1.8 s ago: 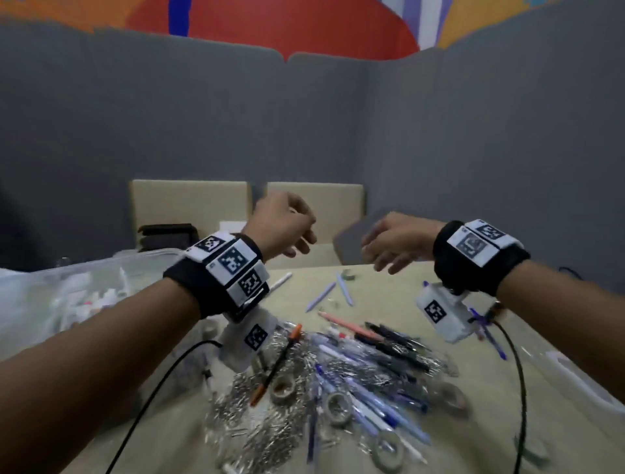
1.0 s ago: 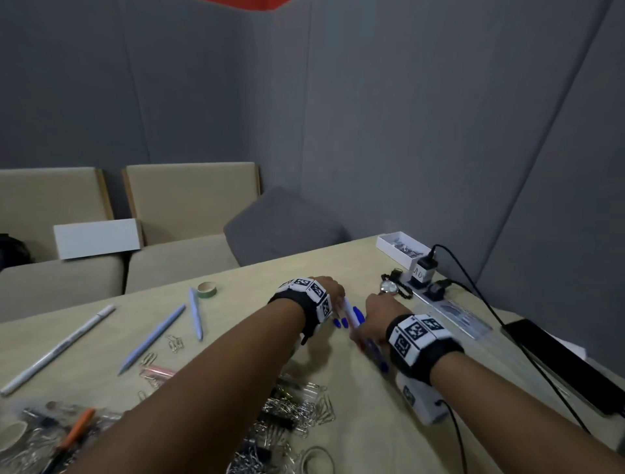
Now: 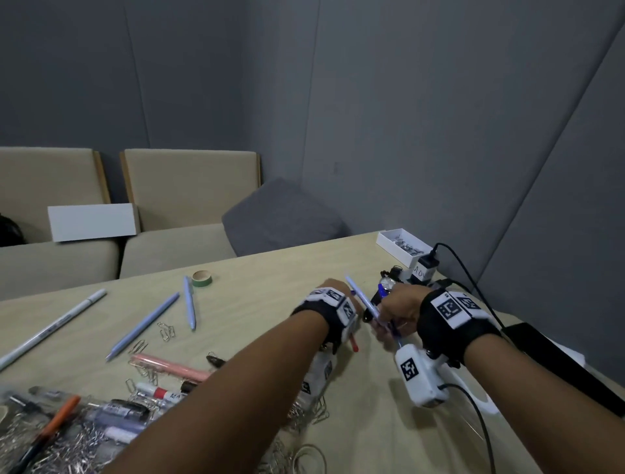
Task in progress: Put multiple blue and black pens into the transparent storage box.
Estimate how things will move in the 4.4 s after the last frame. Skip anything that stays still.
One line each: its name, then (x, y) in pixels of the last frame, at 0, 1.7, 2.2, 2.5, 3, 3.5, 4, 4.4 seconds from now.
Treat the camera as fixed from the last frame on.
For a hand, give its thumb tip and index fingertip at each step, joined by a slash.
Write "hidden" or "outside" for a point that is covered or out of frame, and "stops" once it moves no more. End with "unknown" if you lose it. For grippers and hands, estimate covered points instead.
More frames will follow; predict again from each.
bunch of blue pens: (376, 305) outside hidden hidden hidden hidden hidden hidden
left hand: (346, 312)/(335, 300) outside outside unknown
right hand: (389, 328)/(379, 322) outside outside outside outside outside (98, 436)/(106, 430) outside

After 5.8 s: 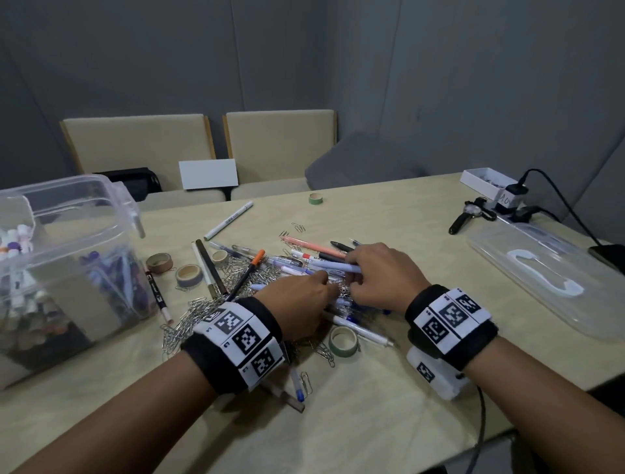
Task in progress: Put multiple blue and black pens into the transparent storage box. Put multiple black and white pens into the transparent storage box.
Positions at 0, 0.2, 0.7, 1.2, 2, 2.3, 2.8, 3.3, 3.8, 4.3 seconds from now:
bunch of light blue pens: (337, 266) (338, 273) (355, 292) (366, 287) (328, 233) (345, 232) (343, 251) (335, 245) (44, 139) hidden
bunch of white and blue pens: (353, 327) (353, 329) (347, 315) (314, 249) (315, 248) (308, 243) (291, 214) (269, 175) (26, 217) hidden
left hand: (325, 311)/(330, 298) (325, 313)/(327, 296) (322, 292)/(332, 285) (287, 248)/(292, 245) (303, 247)/(301, 254) (300, 256)/(296, 251) (304, 280)/(304, 265) (251, 188)/(250, 192) (32, 190)/(47, 209) (39, 172)/(35, 202)
right hand: (359, 283)/(357, 284) (362, 301)/(359, 292) (368, 307)/(364, 288) (387, 293)/(372, 284) (322, 264)/(342, 263) (356, 239)/(359, 243) (348, 277)/(362, 268) (353, 263)/(368, 263) (89, 171)/(85, 179) (48, 225)/(63, 214)

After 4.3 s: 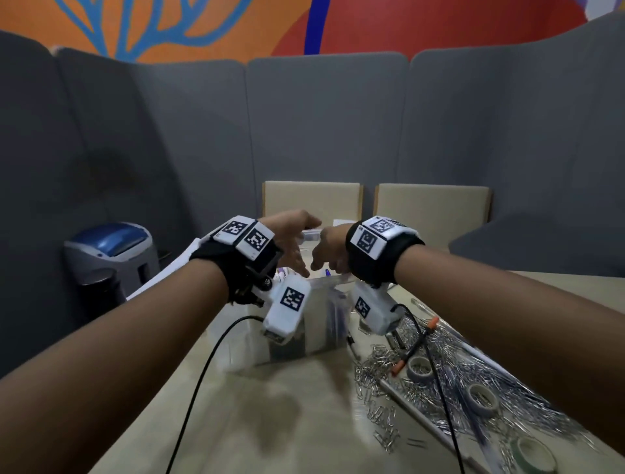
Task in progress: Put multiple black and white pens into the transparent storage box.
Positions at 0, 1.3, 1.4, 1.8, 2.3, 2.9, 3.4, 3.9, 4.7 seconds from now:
bunch of black pens: hidden (552, 345) (556, 347) (581, 341) (542, 338) (592, 338) (563, 292) (359, 229) hidden
bunch of white pens: hidden hidden hidden (525, 352) (532, 346) (556, 342) (452, 245) hidden hidden
left hand: (320, 228)/(300, 244) (513, 346)/(519, 350) (511, 349)/(517, 350) (507, 341)/(513, 340) (518, 350)/(516, 351) (544, 348)/(549, 342) (463, 242)/(469, 238) (324, 236)/(319, 255) (401, 262)/(406, 261)
right hand: (314, 262)/(319, 256) (564, 377)/(557, 363) (574, 374)/(561, 363) (604, 357)/(588, 351) (545, 346)/(553, 345) (589, 356)/(611, 362) (567, 311)/(584, 323) (352, 239)/(351, 248) (412, 279)/(416, 286)

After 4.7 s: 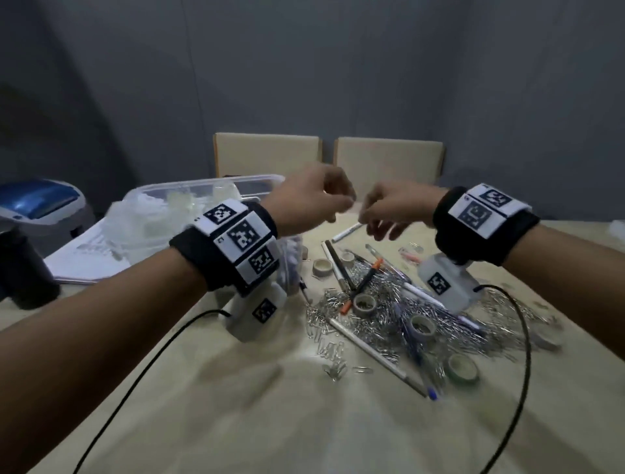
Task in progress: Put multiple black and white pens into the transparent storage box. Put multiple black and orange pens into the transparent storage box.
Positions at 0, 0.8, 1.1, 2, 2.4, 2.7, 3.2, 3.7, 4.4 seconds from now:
clear pen with blue cap: (418, 360) (418, 360) (440, 369) (343, 221) (338, 240) (348, 276) (361, 281) (350, 250) (376, 245)
bunch of clear and black pens: hidden hidden hidden (385, 253) (383, 218) (394, 228) (469, 245) (431, 249) (421, 253)
left hand: (350, 198)/(354, 199) (417, 340)/(438, 338) (414, 332)/(431, 332) (347, 211)/(356, 220) (353, 241)/(354, 247) (347, 289)/(348, 291) (356, 285)/(352, 291) (339, 256)/(341, 264) (363, 249)/(365, 257)
right hand: (362, 220)/(367, 227) (441, 298)/(436, 297) (430, 306)/(433, 307) (394, 263)/(396, 263) (395, 232)/(389, 239) (395, 243)/(396, 247) (464, 259)/(467, 273) (455, 275)/(444, 258) (437, 274)/(432, 262)

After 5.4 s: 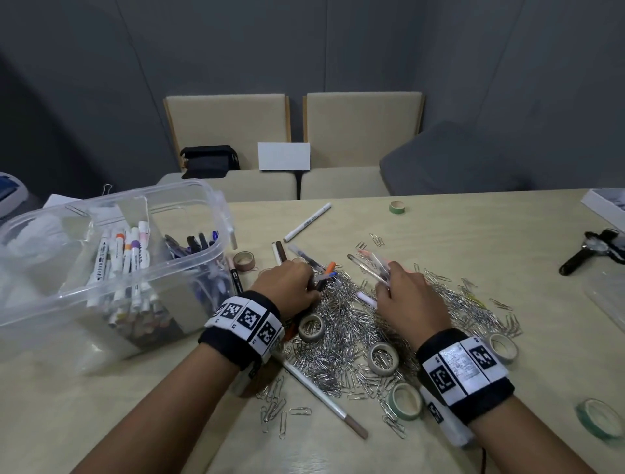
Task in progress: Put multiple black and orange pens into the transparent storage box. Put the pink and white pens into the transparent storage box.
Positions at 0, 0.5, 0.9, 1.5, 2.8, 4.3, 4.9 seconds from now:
black pen with orange ends: (316, 288) (300, 214) (163, 190) hidden hidden hidden hidden
pink pen: (376, 262) (376, 262) (376, 262) (376, 262) (376, 262) (177, 227) (172, 245)
white pen with purple band: (367, 300) (367, 300) (367, 300) (367, 300) (367, 300) hidden (386, 321)
clear pen with blue cap: (324, 279) (298, 218) (162, 200) hidden hidden hidden hidden
bunch of clear and black pens: (371, 270) (323, 244) (299, 248) (237, 175) hidden hidden hidden
left hand: (320, 291)/(307, 289) (305, 233)/(304, 231) (172, 179)/(202, 188) (155, 174)/(147, 177) (335, 245)/(345, 240) (130, 217)/(145, 209) (226, 259)/(238, 250)
right hand: (382, 281)/(385, 273) (320, 261)/(332, 257) (295, 260)/(314, 255) (234, 171)/(235, 187) (441, 229)/(433, 225) (188, 229)/(189, 227) (367, 297)/(370, 293)

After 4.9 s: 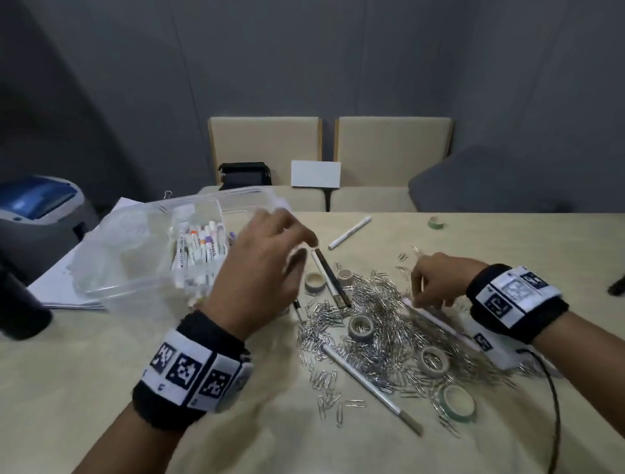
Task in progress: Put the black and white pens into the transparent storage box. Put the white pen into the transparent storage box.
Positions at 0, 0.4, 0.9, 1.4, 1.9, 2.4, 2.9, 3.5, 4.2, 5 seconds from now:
white pen with gray-brown cap: (371, 388) (391, 402) (334, 337) (280, 275) (228, 216) hidden hidden hidden hidden hidden
white pen: (350, 233) (350, 233) (350, 233) (350, 233) (350, 233) (350, 233) (350, 233) (350, 233) (360, 216) (202, 129)
white pen with purple band: (439, 324) (407, 281) (321, 252) (330, 259) (297, 159) (245, 192) (251, 222) (256, 235) stops
dark brown pen: (333, 278) (333, 278) (334, 282) (348, 286) (310, 202) (260, 227) hidden hidden hidden hidden
white pen with olive cap: (327, 280) (327, 280) (319, 254) (309, 225) (298, 191) hidden hidden hidden hidden hidden
left hand: (304, 252)/(314, 244) (386, 378)/(385, 370) (395, 372)/(381, 360) (333, 293)/(350, 286) (232, 175)/(230, 158) (216, 162)/(224, 179) (234, 160)/(232, 172) (323, 287)/(330, 291) (310, 311)/(312, 291) (182, 201)/(184, 204)
right hand: (415, 303)/(418, 299) (418, 283)/(411, 286) (321, 261)/(329, 259) (332, 278)/(344, 271) (294, 180)/(299, 191) (241, 216)/(252, 209) (241, 202)/(251, 205) (347, 231)/(345, 235) (351, 258)/(348, 257) (286, 170)/(289, 169)

